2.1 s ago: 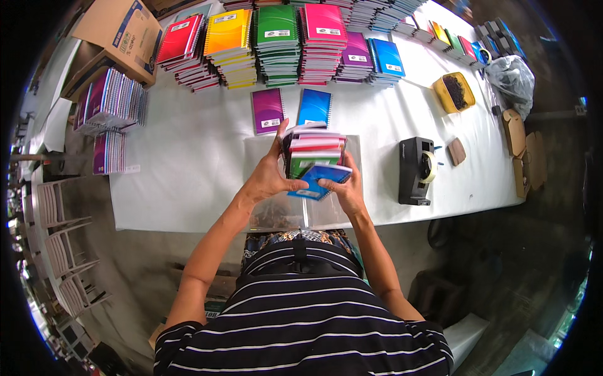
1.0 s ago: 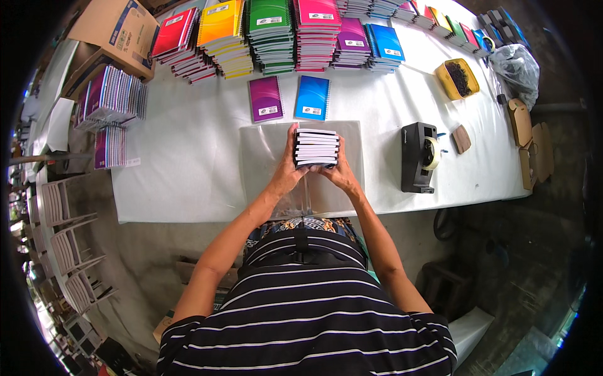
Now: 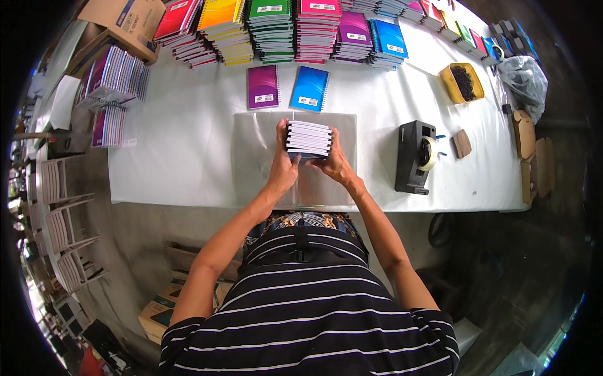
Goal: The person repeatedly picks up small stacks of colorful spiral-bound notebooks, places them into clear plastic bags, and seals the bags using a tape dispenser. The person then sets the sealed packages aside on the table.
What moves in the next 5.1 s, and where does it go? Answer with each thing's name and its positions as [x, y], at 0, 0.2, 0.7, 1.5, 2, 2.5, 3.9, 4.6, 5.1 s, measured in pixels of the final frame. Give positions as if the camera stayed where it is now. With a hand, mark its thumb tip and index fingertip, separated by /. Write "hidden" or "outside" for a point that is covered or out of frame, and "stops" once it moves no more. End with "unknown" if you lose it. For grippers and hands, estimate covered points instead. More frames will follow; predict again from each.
small stack of spiral notebooks: [308, 141] [308, 141] [307, 142] [296, 149] [297, 149] [297, 149] [299, 147] [296, 152] [296, 152]
clear plastic wrapper: [297, 164] [297, 164] [297, 164] [297, 164] [293, 162] [297, 158] [285, 164] [280, 158] [275, 165]
left hand: [296, 154]/[282, 120] [296, 158]/[283, 122] [292, 157]/[284, 125] [287, 150]/[283, 147] [253, 159]/[256, 142] unknown
right hand: [305, 163]/[321, 129] [305, 163]/[320, 129] [306, 163]/[319, 130] [302, 145]/[313, 155] [349, 167]/[361, 171] [354, 167]/[364, 169] [312, 180]/[305, 174] [301, 169]/[291, 167] [291, 169]/[291, 167]

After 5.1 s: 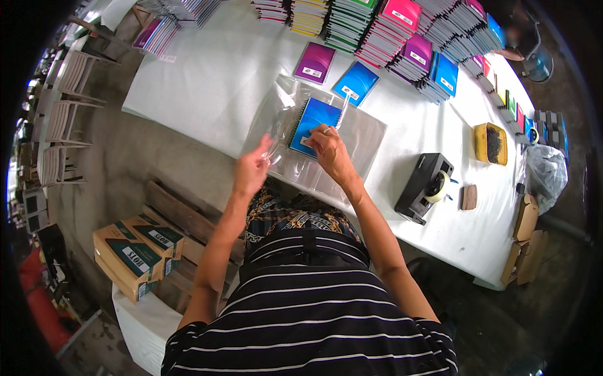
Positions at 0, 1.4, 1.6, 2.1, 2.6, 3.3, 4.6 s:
small stack of spiral notebooks: [316, 128] [316, 128] [316, 128] [316, 128] [316, 128] [316, 128] [336, 136]
clear plastic wrapper: [297, 133] [317, 138] [317, 139] [318, 139] [316, 136] [315, 135] [334, 141]
left hand: [266, 161]/[267, 134] [319, 123]/[330, 127] [319, 123]/[332, 128] [320, 127]/[344, 130] [325, 116]/[368, 112] [315, 123]/[367, 108] [319, 140]/[326, 114]
right hand: [310, 143]/[311, 142] [336, 165]/[322, 142] [334, 165]/[315, 140] [331, 168]/[313, 139] [414, 201]/[418, 201] [406, 236]/[410, 239] [327, 150]/[365, 138]

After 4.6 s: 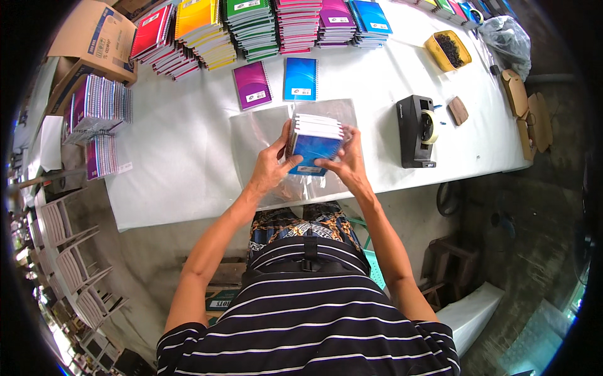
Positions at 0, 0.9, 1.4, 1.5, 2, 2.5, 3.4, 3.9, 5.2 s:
small stack of spiral notebooks: [315, 145] [332, 139] [330, 140] [331, 141] [331, 141] [330, 141] [332, 141] [332, 144] [333, 146]
clear plastic wrapper: [315, 148] [332, 145] [330, 145] [331, 146] [331, 145] [330, 145] [332, 141] [332, 144] [333, 148]
left hand: [302, 156]/[291, 128] [305, 124]/[300, 99] [303, 161]/[311, 139] [303, 161]/[310, 136] [312, 161]/[326, 142] [315, 160]/[325, 142] [324, 138]/[330, 113] [314, 152]/[333, 133] [307, 154]/[336, 137]
right hand: [314, 160]/[339, 126] [364, 148]/[362, 150] [340, 170]/[345, 142] [343, 170]/[350, 140] [332, 172]/[339, 145] [329, 170]/[334, 148] [338, 142]/[345, 133] [342, 144]/[336, 136] [384, 160]/[376, 167]

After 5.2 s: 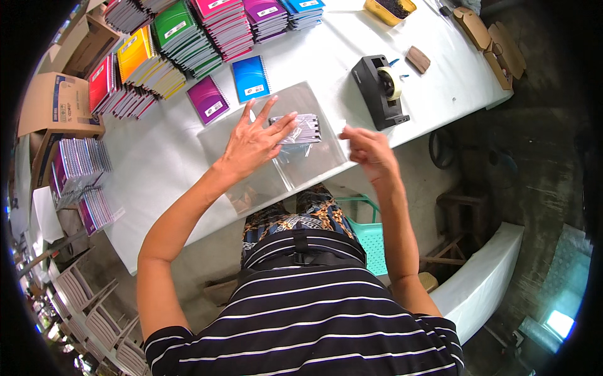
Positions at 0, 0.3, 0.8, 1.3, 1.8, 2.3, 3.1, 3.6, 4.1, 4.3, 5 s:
clear plastic wrapper: [297, 133] [300, 134] [302, 135] [307, 122] [300, 122] [303, 121] [302, 125] [301, 123] [302, 122] [290, 126] [303, 124]
left hand: [275, 147]/[296, 122] [279, 148]/[298, 124] [307, 143]/[313, 109] [284, 142]/[261, 94] [271, 108]/[268, 80] [263, 136]/[258, 112] [284, 144]/[294, 124] [282, 148]/[284, 124] [282, 144]/[284, 122] [282, 146]/[284, 124] [290, 144]/[293, 120]
right hand: [350, 128]/[345, 138] [300, 143]/[298, 153] [299, 151]/[304, 159] [316, 138]/[316, 116] [334, 124]/[322, 122] [326, 142]/[325, 127] [311, 126]/[316, 122] [302, 112]/[322, 102] [298, 119]/[313, 92] [289, 121]/[293, 98] [323, 144]/[323, 121]

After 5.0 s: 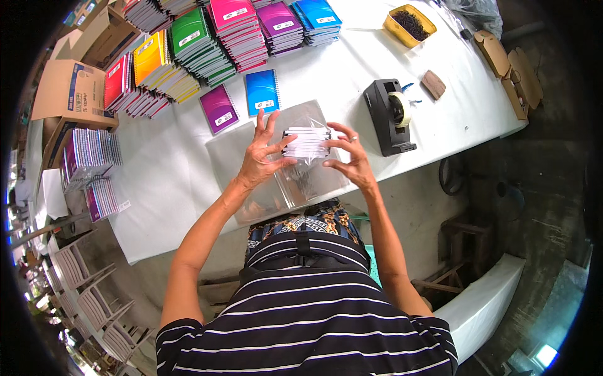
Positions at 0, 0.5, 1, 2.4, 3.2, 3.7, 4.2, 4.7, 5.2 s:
left hand: [293, 163]/[298, 140] [290, 165]/[293, 141] [293, 161]/[296, 137] [294, 158]/[300, 143] [300, 142]/[310, 106] [295, 146]/[306, 138] [292, 158]/[310, 134] [291, 157]/[307, 140] [290, 157]/[307, 140]
right hand: [324, 167]/[326, 144] [322, 173]/[324, 139] [312, 170]/[313, 141] [312, 161]/[311, 144] [312, 139]/[325, 122] [317, 147]/[312, 138] [323, 144]/[308, 140] [412, 138]/[411, 140] [406, 158]/[404, 161]

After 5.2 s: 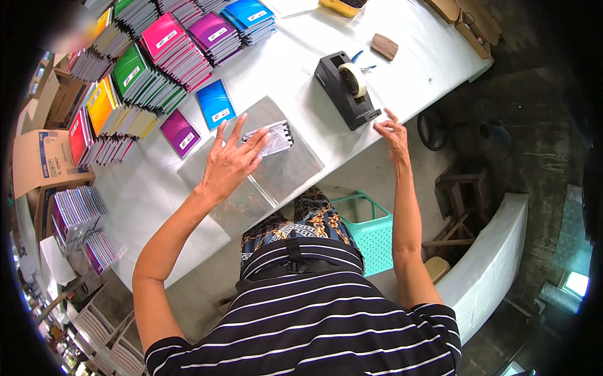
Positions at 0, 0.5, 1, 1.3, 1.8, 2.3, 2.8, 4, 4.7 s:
small stack of spiral notebooks: [269, 140] [270, 140] [273, 140] [284, 152] [192, 182] [86, 275] [87, 261] [87, 256] [87, 256]
clear plastic wrapper: [269, 140] [270, 140] [273, 140] [284, 152] [192, 182] [86, 275] [87, 261] [87, 256] [87, 256]
purple spiral notebook: [212, 30] [212, 30] [212, 30] [212, 30] [212, 30] [212, 30] [212, 30] [212, 30] [226, 108]
left hand: [256, 158]/[267, 137] [261, 158]/[270, 136] [273, 140]/[272, 117] [274, 151]/[281, 134] [179, 228]/[162, 220] [183, 318]/[176, 321] [194, 312]/[187, 312] [144, 202]/[131, 193] [213, 95]/[228, 90]
right hand: [376, 127]/[375, 130] [272, 152]/[275, 160] [275, 157]/[279, 161] [293, 151]/[288, 160] [201, 170]/[198, 159] [85, 261]/[89, 243] [91, 269]/[94, 248] [241, 38]/[228, 34] [246, 82]/[233, 79]

